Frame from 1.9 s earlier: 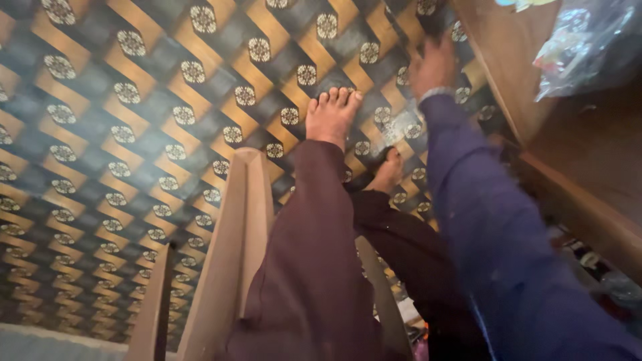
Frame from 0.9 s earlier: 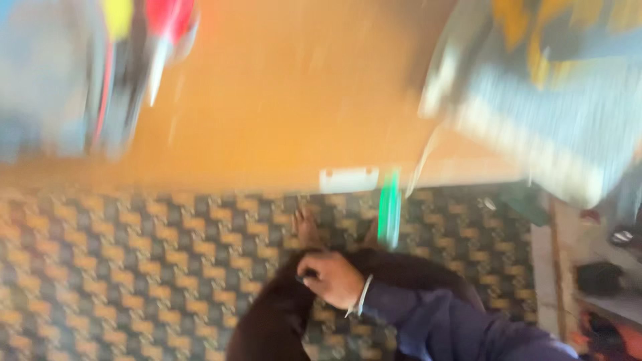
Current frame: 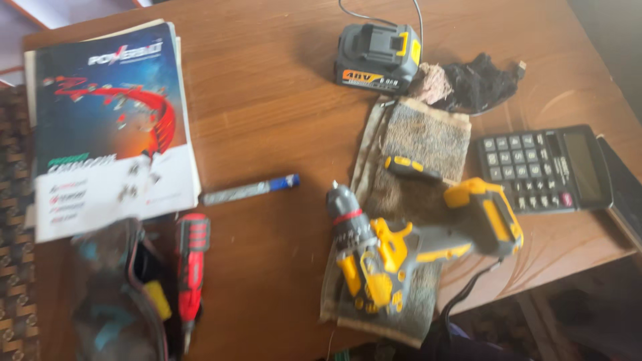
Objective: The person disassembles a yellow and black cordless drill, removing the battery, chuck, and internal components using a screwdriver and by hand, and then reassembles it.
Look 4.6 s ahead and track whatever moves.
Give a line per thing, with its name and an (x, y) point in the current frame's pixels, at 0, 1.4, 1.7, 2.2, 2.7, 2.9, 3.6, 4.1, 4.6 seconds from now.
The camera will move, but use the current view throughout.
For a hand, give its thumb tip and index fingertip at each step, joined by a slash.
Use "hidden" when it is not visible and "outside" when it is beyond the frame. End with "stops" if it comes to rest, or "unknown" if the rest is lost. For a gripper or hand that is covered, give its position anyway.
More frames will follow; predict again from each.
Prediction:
yellow and black cordless drill: (386, 256) (380, 164) (380, 181) (358, 168) (354, 172) (356, 174) (358, 187) stops
yellow and gray drill housing half: (436, 241) (418, 135) (416, 144) (352, 124) (340, 119) (342, 120) (345, 147) (350, 158) (351, 157)
small dark gray plastic slider switch: hidden hidden hidden hidden (468, 358) (454, 357) (442, 328) (448, 326) (467, 296)
left hand: (297, 305)/(297, 295) (345, 195)/(381, 174) (342, 213)/(378, 198) (352, 247)/(343, 224) (347, 250)/(340, 227) (345, 253)/(341, 228) (340, 263)/(339, 236) stops
right hand: (358, 308)/(351, 303) outside outside outside (481, 358)/(493, 355) (457, 351)/outside (453, 319)/(471, 339) (454, 327)/(470, 342) (475, 311)/(485, 299)

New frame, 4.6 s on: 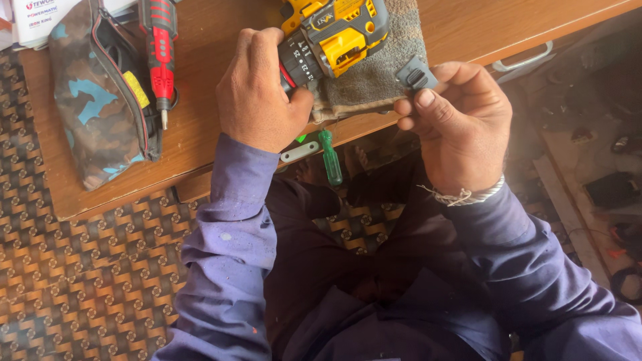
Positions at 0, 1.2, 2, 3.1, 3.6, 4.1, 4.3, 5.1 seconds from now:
yellow and black cordless drill: (327, 36) (331, 38) (330, 39) (333, 44) (334, 45) (332, 45) (332, 47) (334, 50)
yellow and gray drill housing half: (321, 12) (327, 15) (329, 18) (339, 24) (340, 26) (337, 27) (336, 29) hidden
small dark gray plastic slider switch: (416, 76) (436, 148) (403, 120) (412, 148) (385, 145) (373, 151) (370, 147) (371, 63)
left hand: (298, 83)/(279, 35) (300, 83)/(282, 35) (301, 86)/(280, 37) (306, 87)/(283, 40) (305, 89)/(284, 42) (305, 89)/(281, 42) (306, 90)/(282, 43) (301, 89)/(288, 45)
right hand: (425, 90)/(435, 75) (445, 131)/(436, 136) (415, 130)/(417, 130) (425, 151)/(425, 143) (392, 152)/(401, 148) (380, 152)/(395, 154) (380, 148)/(390, 147) (388, 77)/(392, 65)

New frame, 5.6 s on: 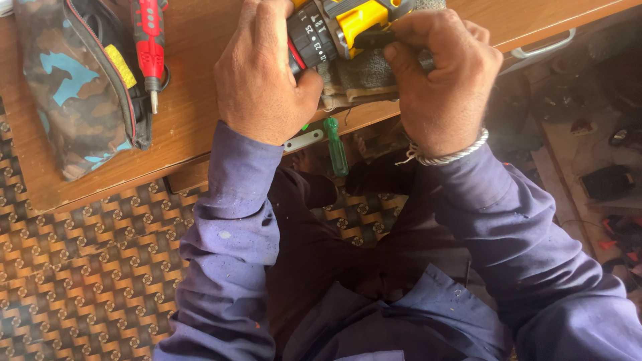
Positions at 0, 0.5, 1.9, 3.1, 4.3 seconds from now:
yellow and black cordless drill: (337, 24) (334, 25) (335, 25) (336, 38) (285, 37)
small dark gray plastic slider switch: (375, 39) (372, 36) (376, 40) (428, 38) hidden
left hand: (299, 67)/(287, 11) (296, 67)/(285, 10) (297, 68)/(287, 16) (314, 50)/(303, 7) (313, 48)/(270, 0)
right hand: (394, 51)/(403, 36) (393, 46)/(399, 30) (404, 51)/(407, 45) (440, 48)/(446, 35) (471, 41)/(463, 49)

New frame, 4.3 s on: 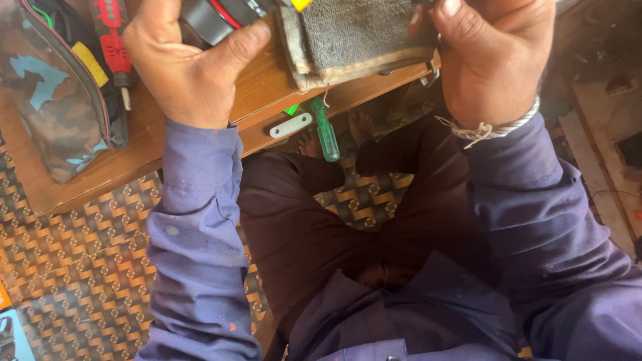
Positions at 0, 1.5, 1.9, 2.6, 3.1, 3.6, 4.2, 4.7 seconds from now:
yellow and black cordless drill: (236, 12) (267, 16) (280, 17) (275, 32) (275, 41) (282, 38) outside outside
small dark gray plastic slider switch: hidden outside outside outside (261, 9) outside outside outside
left hand: (267, 22)/outside (290, 66)/(233, 24) outside outside outside outside outside outside
right hand: outside/(439, 5) (323, 41)/outside (325, 36)/outside (319, 51)/outside (326, 47)/(282, 7) (333, 47)/outside outside outside

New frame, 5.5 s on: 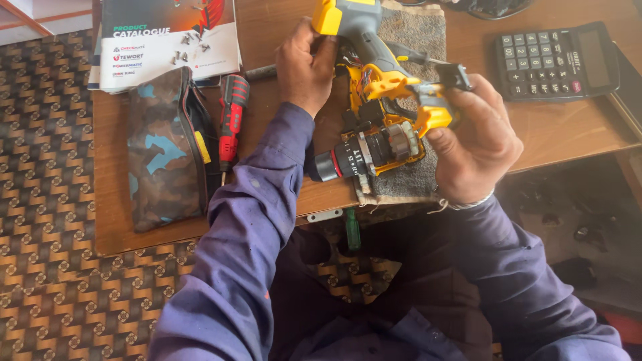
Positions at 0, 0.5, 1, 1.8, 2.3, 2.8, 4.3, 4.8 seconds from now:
yellow and black cordless drill: (369, 130) (367, 133) (371, 134) (366, 134) (367, 132) (372, 133) (339, 141) (326, 158)
yellow and gray drill housing half: (379, 60) (376, 61) (372, 61) (466, 90) (467, 101) (448, 94) stops
small dark gray plastic slider switch: (452, 77) (428, 57) (409, 65) (483, 104) (487, 79) (426, 96) (315, 97) (273, 121)
left hand: (332, 31)/(327, 31) (330, 33)/(325, 31) (327, 36)/(322, 34) (315, 34)/(318, 55) (330, 34)/(319, 47) (325, 48)/(319, 55) (334, 185)/(267, 134) (306, 167)/(283, 137)
right hand: (419, 132)/(449, 93) (403, 124)/(432, 76) (400, 94)/(418, 72) (469, 137)/(486, 113) (486, 197)/(492, 94) (359, 190)/(422, 112) (358, 182)/(325, 117) (334, 178)/(282, 126)

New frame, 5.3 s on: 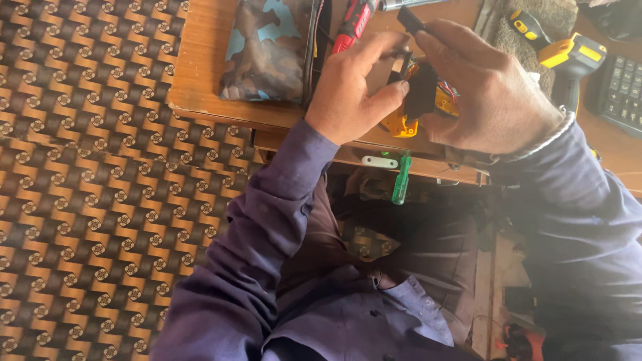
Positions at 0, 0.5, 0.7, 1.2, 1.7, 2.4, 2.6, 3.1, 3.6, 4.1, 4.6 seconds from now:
yellow and black cordless drill: (439, 96) (421, 98) (426, 95) (429, 98) (424, 98) (427, 101) (430, 102) (415, 98) (418, 95) (421, 96) (427, 96)
small dark gray plastic slider switch: (411, 21) (390, 27) (394, 28) (406, 27) (405, 26) (407, 30) (409, 34) (396, 32) (395, 31) (405, 27) (416, 25)
left hand: (403, 86)/(403, 36) (402, 92)/(400, 38) (403, 103)/(396, 34) (398, 95)/(399, 55) (397, 102)/(401, 63) (399, 105)/(407, 65) (397, 102)/(404, 71) (396, 91)/(394, 73) (392, 92)/(392, 76) (390, 94)/(395, 80) (406, 112)/(381, 43)
right hand: (432, 118)/(422, 34) (422, 124)/(409, 41) (418, 126)/(411, 35) (413, 131)/(424, 31) (408, 130)/(420, 37) (411, 127)/(424, 36) (413, 128)/(423, 37) (409, 123)/(413, 38) (410, 120)/(410, 36) (406, 115)/(421, 33) (418, 116)/(433, 31)

